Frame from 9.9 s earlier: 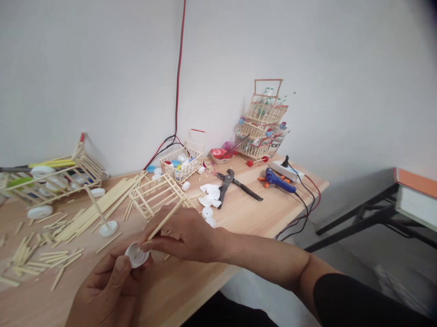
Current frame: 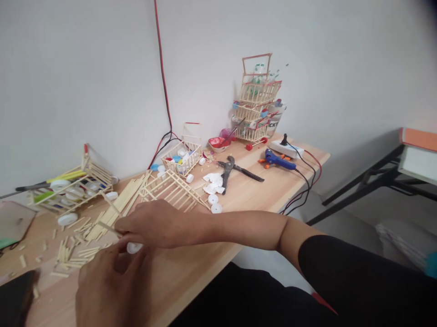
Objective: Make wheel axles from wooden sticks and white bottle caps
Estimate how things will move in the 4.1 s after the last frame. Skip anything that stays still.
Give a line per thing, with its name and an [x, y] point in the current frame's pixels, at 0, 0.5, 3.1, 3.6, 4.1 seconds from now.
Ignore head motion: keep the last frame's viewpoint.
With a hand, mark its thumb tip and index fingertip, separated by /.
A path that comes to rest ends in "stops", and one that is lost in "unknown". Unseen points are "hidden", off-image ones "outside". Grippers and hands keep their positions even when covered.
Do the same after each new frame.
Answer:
wooden stick: [115, 233] [117, 233] [124, 235] [122, 232] [125, 233]
right hand: [118, 237]/[129, 240] [123, 238]/[132, 241] [128, 241]/[132, 241] [127, 236]/[134, 239] [131, 235]/[135, 242]

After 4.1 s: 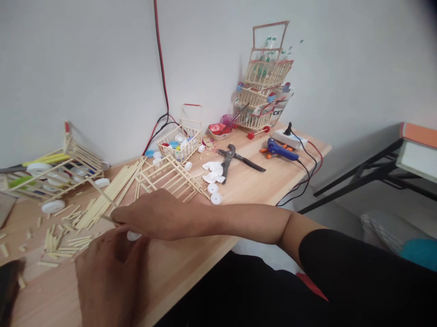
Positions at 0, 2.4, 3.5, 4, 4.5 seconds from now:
white bottle cap: [134, 235] [133, 229] [136, 206] [139, 204] [140, 205]
wooden stick: [117, 223] [117, 216] [125, 190] [128, 189] [135, 189]
left hand: [137, 233]/[130, 230] [136, 231]/[132, 230] [114, 240]/[123, 231] unknown
right hand: [123, 226]/[128, 233] [107, 213]/[124, 218] [109, 183]/[130, 188] [113, 185]/[128, 184] [116, 191]/[123, 176]

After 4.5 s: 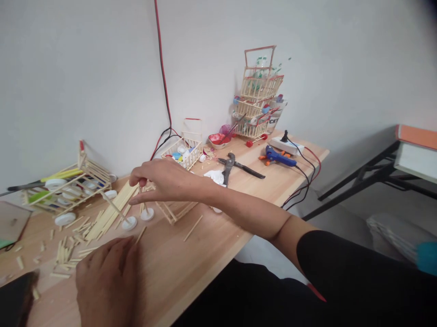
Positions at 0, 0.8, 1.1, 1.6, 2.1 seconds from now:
left hand: [133, 249]/[135, 243] [139, 232]/[131, 230] [155, 217]/[145, 226] [152, 218]/[146, 224] unknown
right hand: [126, 202]/[132, 188] [129, 195]/[141, 198] [127, 197]/[141, 200] [123, 195]/[138, 199] [121, 195]/[137, 200]

